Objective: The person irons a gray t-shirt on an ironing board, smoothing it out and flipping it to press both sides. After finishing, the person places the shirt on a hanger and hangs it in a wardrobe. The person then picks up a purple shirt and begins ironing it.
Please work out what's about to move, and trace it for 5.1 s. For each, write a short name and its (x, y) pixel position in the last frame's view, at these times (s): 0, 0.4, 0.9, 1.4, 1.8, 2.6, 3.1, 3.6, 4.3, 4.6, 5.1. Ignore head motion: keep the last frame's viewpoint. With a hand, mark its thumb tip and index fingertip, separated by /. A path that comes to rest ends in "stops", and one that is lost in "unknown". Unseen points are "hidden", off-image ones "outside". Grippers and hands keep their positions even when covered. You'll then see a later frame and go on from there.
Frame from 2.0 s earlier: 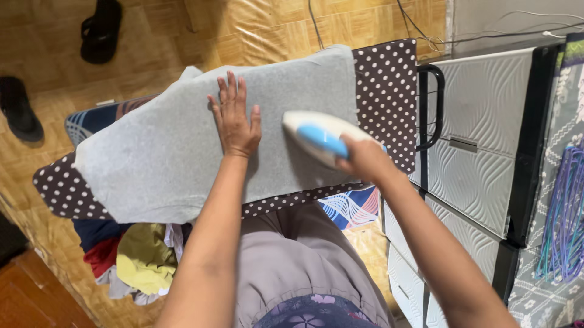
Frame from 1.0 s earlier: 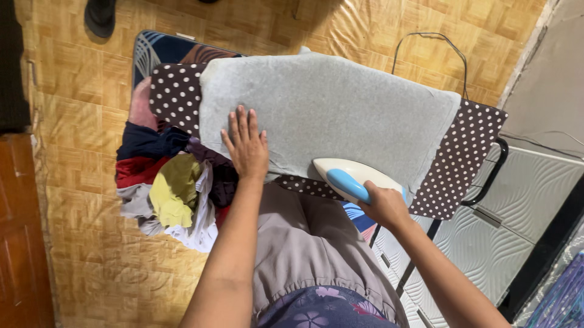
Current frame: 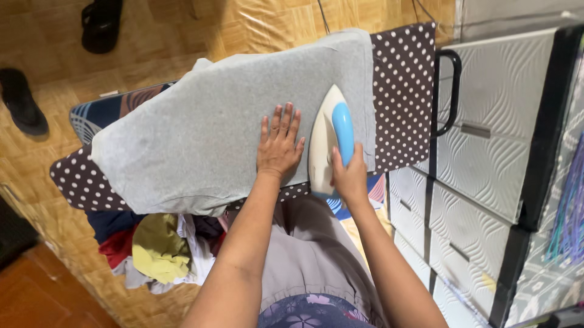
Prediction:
white and blue clothes iron: (332, 142) (360, 129) (380, 138) (404, 112) (412, 117) stops
gray t-shirt: (239, 128) (239, 128) (239, 128) (239, 128) (265, 134) (198, 230) (211, 170) (90, 31) (206, 147) (208, 143) (205, 147)
left hand: (302, 140)/(296, 112) (302, 143)/(295, 112) (302, 143)/(294, 112) (239, 147)/(225, 124) (171, 183)/(162, 186) (96, 260)/(125, 249) (62, 128)/(119, 130) outside (249, 181)/(244, 187) (240, 188)/(235, 193) (276, 186)/(270, 191)
right hand: (333, 151)/(344, 153) (361, 139)/(372, 139) (381, 149)/(396, 148) (405, 110)/(434, 95) (289, 189)/(288, 189) (207, 227)/(225, 219) (258, 206)/(265, 156) outside (317, 126)/(301, 124) (309, 146)/(299, 141) (277, 111)/(277, 111)

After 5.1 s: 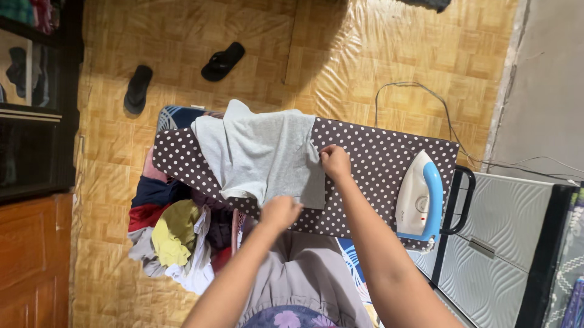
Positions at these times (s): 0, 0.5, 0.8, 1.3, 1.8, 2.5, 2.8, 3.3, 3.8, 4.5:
gray t-shirt: (263, 155) (261, 160) (263, 160) (261, 160) (269, 160) (267, 154) (263, 151) (270, 145) (267, 144) (262, 144)
left hand: (301, 207)/(293, 210) (310, 222)/(312, 209) (305, 218)/(314, 207) (316, 208)/(320, 197) (331, 220)/(337, 211) (307, 189)/(314, 179) (334, 142)/(335, 142) (345, 144)/(349, 132) (341, 139)/(347, 139) (312, 173)/(314, 158)
right hand: (324, 154)/(323, 154) (319, 156)/(318, 162) (323, 151)/(326, 145) (322, 154)/(323, 162) (336, 155)/(339, 149) (344, 174)/(345, 172) (323, 208)/(330, 189) (339, 208)/(356, 197) (350, 200)/(361, 204) (417, 194)/(442, 198)

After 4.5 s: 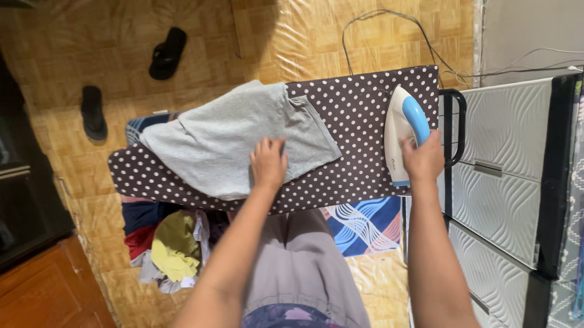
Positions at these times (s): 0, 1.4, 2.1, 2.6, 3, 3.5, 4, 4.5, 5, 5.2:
white and blue clothes iron: (407, 135) (303, 146) (312, 136) (315, 159) (312, 170) (318, 153) (388, 150) (400, 158) stops
gray t-shirt: (242, 138) (242, 138) (242, 138) (242, 138) (242, 138) (242, 138) (242, 138) (245, 138) (231, 119) (237, 112)
left hand: (286, 153)/(284, 138) (280, 183)/(260, 142) (278, 184)/(260, 142) (279, 183)/(260, 141) (280, 183)/(260, 141) (280, 184)/(261, 142) (255, 199)/(243, 178) (197, 163)/(203, 164) (144, 130)/(147, 130) (82, 137)/(77, 130)
right hand: (401, 139)/(428, 134) (298, 150)/(312, 144) (310, 141)/(325, 134) (312, 168)/(326, 160) (308, 178)/(323, 170) (319, 162)/(336, 151) (362, 154)/(383, 133) (294, 175)/(293, 168) (313, 142)/(314, 135) (355, 134)/(355, 124)

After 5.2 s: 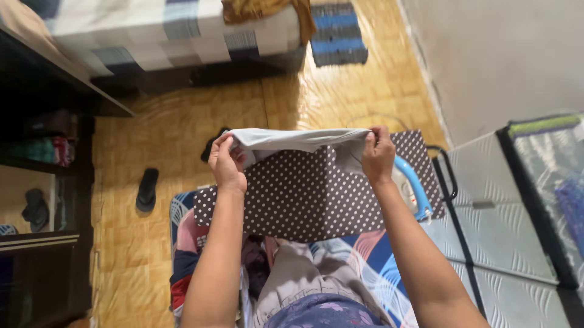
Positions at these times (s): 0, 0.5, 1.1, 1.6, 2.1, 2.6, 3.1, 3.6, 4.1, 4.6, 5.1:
white and blue clothes iron: (411, 190) (411, 190) (411, 190) (411, 190) (411, 190) (411, 190) (411, 190) (411, 190) (411, 190) (411, 190) (398, 173)
gray t-shirt: (301, 141) (360, 210) (330, 221) (301, 191) (295, 183) (294, 178) (311, 166) (309, 160) (314, 159) (305, 162) (298, 178)
left hand: (230, 141)/(230, 136) (286, 230)/(273, 231) (280, 176)/(274, 167) (254, 161)/(249, 156) (307, 157)/(306, 151) (347, 163)/(343, 154) (350, 153)/(349, 151) (354, 151)/(351, 147) (338, 149)/(333, 145) (336, 152)/(329, 149) (323, 160)/(319, 158)
right hand: (372, 132)/(371, 130) (468, 166)/(457, 168) (398, 160)/(396, 162) (355, 152)/(357, 149) (357, 196)/(367, 197) (349, 204)/(354, 201) (357, 200)/(359, 198) (352, 200)/(357, 197) (352, 193)/(356, 180) (338, 187)/(354, 171) (396, 181)/(405, 184)

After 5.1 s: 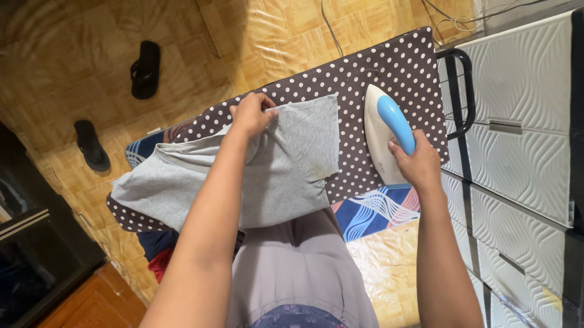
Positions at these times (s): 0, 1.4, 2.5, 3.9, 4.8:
white and blue clothes iron: (390, 135) (289, 127) (291, 110) (336, 115) (296, 183)
gray t-shirt: (239, 171) (226, 176) (229, 176) (239, 173) (233, 167)
left hand: (278, 114)/(272, 111) (273, 112)/(270, 112) (273, 116)/(271, 115) (261, 142)/(241, 121) (250, 120)/(238, 127)
right hand: (386, 143)/(401, 142) (296, 126)/(316, 123) (296, 109)/(312, 104) (344, 108)/(360, 113) (306, 189)/(323, 191)

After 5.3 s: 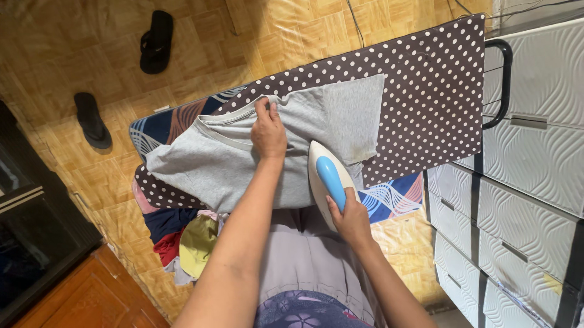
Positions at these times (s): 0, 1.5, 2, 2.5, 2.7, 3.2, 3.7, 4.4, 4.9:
white and blue clothes iron: (332, 185) (339, 192) (331, 170) (313, 114) (320, 149) (311, 95) (327, 93) (315, 97) (318, 106)
gray t-shirt: (265, 150) (271, 142) (275, 142) (272, 144) (272, 144) (268, 145) (268, 150) (268, 148) (272, 146)
left hand: (274, 105)/(268, 102) (360, 85)/(363, 75) (298, 87)/(288, 86) (287, 86)/(282, 85) (287, 85)/(282, 85) (282, 82)/(275, 83) stops
right hand: (329, 197)/(343, 196) (334, 206)/(344, 207) (327, 181)/(339, 178) (308, 119)/(325, 115) (316, 157)/(331, 153) (310, 96)/(327, 91) (328, 88)/(340, 91) (314, 97)/(327, 98) (313, 107)/(328, 105)

